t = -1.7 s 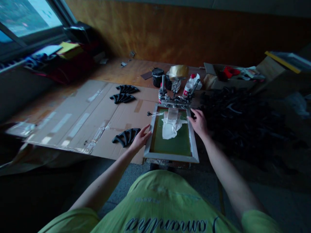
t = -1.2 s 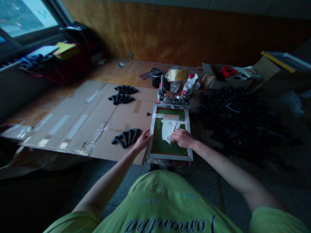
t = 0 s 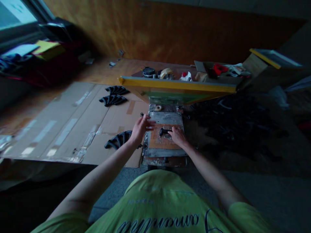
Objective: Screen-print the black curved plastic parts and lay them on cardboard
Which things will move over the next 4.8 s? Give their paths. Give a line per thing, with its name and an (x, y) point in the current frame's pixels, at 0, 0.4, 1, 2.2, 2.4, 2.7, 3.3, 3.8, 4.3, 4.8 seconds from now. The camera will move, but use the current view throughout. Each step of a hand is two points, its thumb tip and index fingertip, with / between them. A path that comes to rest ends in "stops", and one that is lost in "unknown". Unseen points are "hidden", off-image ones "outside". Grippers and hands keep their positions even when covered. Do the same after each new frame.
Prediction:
screen printing frame with green mesh: (175, 93) (175, 93) (175, 93) (175, 93) (175, 93) (175, 93) (177, 98) (167, 134) (166, 134) (168, 134)
small ink squeegee: hidden hidden hidden (169, 89) (169, 89) (169, 89) (169, 89) (165, 119) (165, 129) (168, 113)
bunch of black curved plastic parts: (119, 140) (119, 140) (119, 140) (99, 113) (102, 110) (102, 109) (106, 112) stops
black curved plastic part: (165, 132) (139, 142) (106, 147) hidden hidden hidden hidden hidden hidden hidden
black curved plastic part: hidden hidden (205, 140) (164, 133) (164, 133) (164, 132) (168, 133) hidden hidden hidden
left hand: (149, 116)/(153, 119) (139, 137)/(141, 140) (114, 143)/(114, 151) (113, 120)/(109, 117) (114, 117)/(110, 113) (113, 114)/(110, 110) (131, 92)/(142, 100) (148, 137)/(145, 131) (148, 137)/(147, 132) (146, 132)/(145, 128)
right hand: (168, 133)/(171, 132) (169, 142)/(169, 142) (205, 143)/(205, 140) (169, 134)/(165, 132) (169, 134)/(164, 131) (167, 132)/(164, 129) (181, 130)/(178, 129) (165, 123)/(166, 118) (169, 134)/(167, 135) (171, 112)/(172, 102)

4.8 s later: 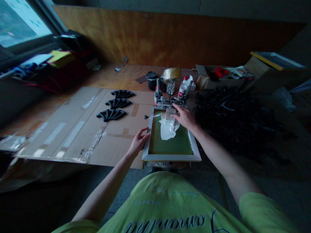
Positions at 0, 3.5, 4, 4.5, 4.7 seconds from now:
screen printing frame with green mesh: (172, 135) (177, 93) (177, 93) (172, 130) (169, 134)
black curved plastic part: hidden (175, 131) (168, 134) hidden hidden
right hand: (174, 113)/(175, 104) (181, 125)/(181, 124) (171, 134)/(169, 134) unknown

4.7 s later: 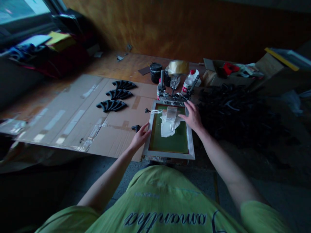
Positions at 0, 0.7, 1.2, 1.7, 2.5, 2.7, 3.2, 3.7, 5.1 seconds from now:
screen printing frame with green mesh: (170, 131) (169, 130) (172, 130) (183, 87) (183, 87) (183, 87) (185, 87) (171, 130) (177, 118)
small ink squeegee: (172, 113) (171, 127) (173, 107) hidden hidden hidden hidden (174, 100) (174, 100)
black curved plastic part: hidden hidden hidden (169, 129) (130, 130) stops
left hand: (151, 130)/(149, 125) (151, 132)/(149, 126) (149, 123)/(150, 121) (156, 112)/(159, 116) (135, 130)/(131, 136) (133, 128)/(128, 137) (135, 84)/(144, 87) (149, 124)/(150, 122) (140, 106)/(149, 109)
right hand: (181, 114)/(184, 105) (173, 131)/(171, 132) (179, 103)/(181, 94) (172, 130)/(174, 131) (204, 137)/(199, 137) (208, 139)/(201, 139) (180, 132)/(174, 129) (190, 121)/(187, 118) (194, 105)/(193, 105)

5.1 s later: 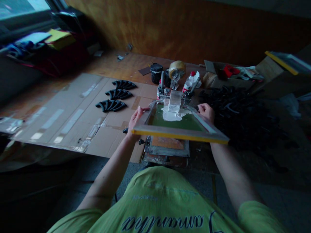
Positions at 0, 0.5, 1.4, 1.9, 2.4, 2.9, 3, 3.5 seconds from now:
screen printing frame with green mesh: (177, 121) (185, 89) (185, 89) (174, 129) (168, 131) (169, 131) (169, 131) (189, 88)
small ink squeegee: (175, 100) (175, 100) (175, 100) (175, 100) (170, 131) (170, 135) (170, 123) hidden
black curved plastic part: hidden (166, 130) (125, 135) stops
black curved plastic part: hidden hidden (169, 131) hidden hidden hidden hidden (118, 136)
left hand: (140, 108)/(149, 110) (166, 133)/(169, 139) (133, 110)/(135, 113) (144, 117)/(149, 117) (151, 133)/(147, 126) (151, 132)/(147, 126) (151, 131)/(147, 125) (140, 90)/(149, 93)
right hand: (195, 107)/(193, 107) (167, 134)/(168, 136) (175, 131)/(171, 129) (192, 115)/(191, 113) (173, 133)/(170, 135) (170, 137)/(167, 136) (169, 128)/(167, 123) (180, 126)/(183, 125)

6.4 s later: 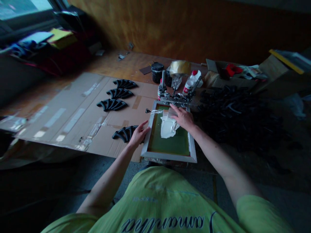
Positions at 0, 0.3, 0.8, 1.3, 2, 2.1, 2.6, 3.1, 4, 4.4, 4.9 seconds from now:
screen printing frame with green mesh: (170, 133) (186, 103) (190, 89) (190, 89) (190, 89) (190, 89) (190, 89) (190, 89) (170, 133) stops
small ink squeegee: (173, 113) (178, 88) hidden hidden hidden hidden hidden hidden (172, 125) (170, 132) (173, 115)
bunch of black curved plastic parts: hidden hidden hidden (128, 133) (126, 134) (126, 133) (107, 118) stops
black curved plastic part: hidden (171, 131) (152, 134) (114, 140) hidden hidden hidden hidden hidden hidden hidden
black curved plastic part: hidden hidden hidden (198, 135) (162, 131) (161, 130) (159, 126) (162, 129) hidden hidden hidden
left hand: (150, 127)/(149, 122) (140, 94)/(149, 97) (159, 133)/(163, 139) (121, 137)/(124, 145) (139, 136)/(130, 133) (138, 136)/(130, 133) (114, 125)/(111, 120) (124, 104)/(123, 99) (152, 133)/(149, 127) (152, 133)/(150, 127) (151, 130)/(149, 124)
right hand: (173, 116)/(172, 107) (192, 114)/(193, 116) (167, 136)/(166, 137) (197, 135)/(197, 134) (173, 132)/(168, 131) (173, 132)/(168, 130) (173, 132)/(168, 130) (165, 143)/(162, 132) (171, 126)/(171, 126) (172, 134)/(170, 135) (173, 113)/(174, 102)

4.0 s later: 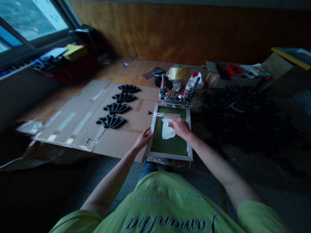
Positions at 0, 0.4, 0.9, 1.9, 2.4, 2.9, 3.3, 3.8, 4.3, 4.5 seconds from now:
screen printing frame with green mesh: (171, 133) (170, 132) (171, 132) (179, 90) (179, 90) (179, 90) (179, 90) (181, 89) (172, 132) (169, 132)
small ink squeegee: (171, 123) (168, 130) (169, 112) hidden hidden hidden hidden hidden (166, 115) (166, 115)
black curved plastic part: hidden hidden hidden (148, 133) (138, 136) (135, 138) (131, 139) stops
black curved plastic part: hidden hidden hidden hidden (220, 132) (214, 131) (198, 128) (171, 132) hidden hidden
left hand: (153, 134)/(151, 128) (154, 134)/(152, 128) (151, 130)/(151, 125) (145, 130)/(145, 134) (136, 138)/(132, 142) unknown
right hand: (172, 126)/(172, 126) (173, 134)/(171, 135) (173, 113)/(174, 103) (208, 141)/(209, 137) (215, 132)/(225, 134) (212, 132)/(214, 130) (193, 130)/(198, 124) (172, 132)/(176, 131) (194, 119)/(192, 120) (182, 116)/(183, 108)

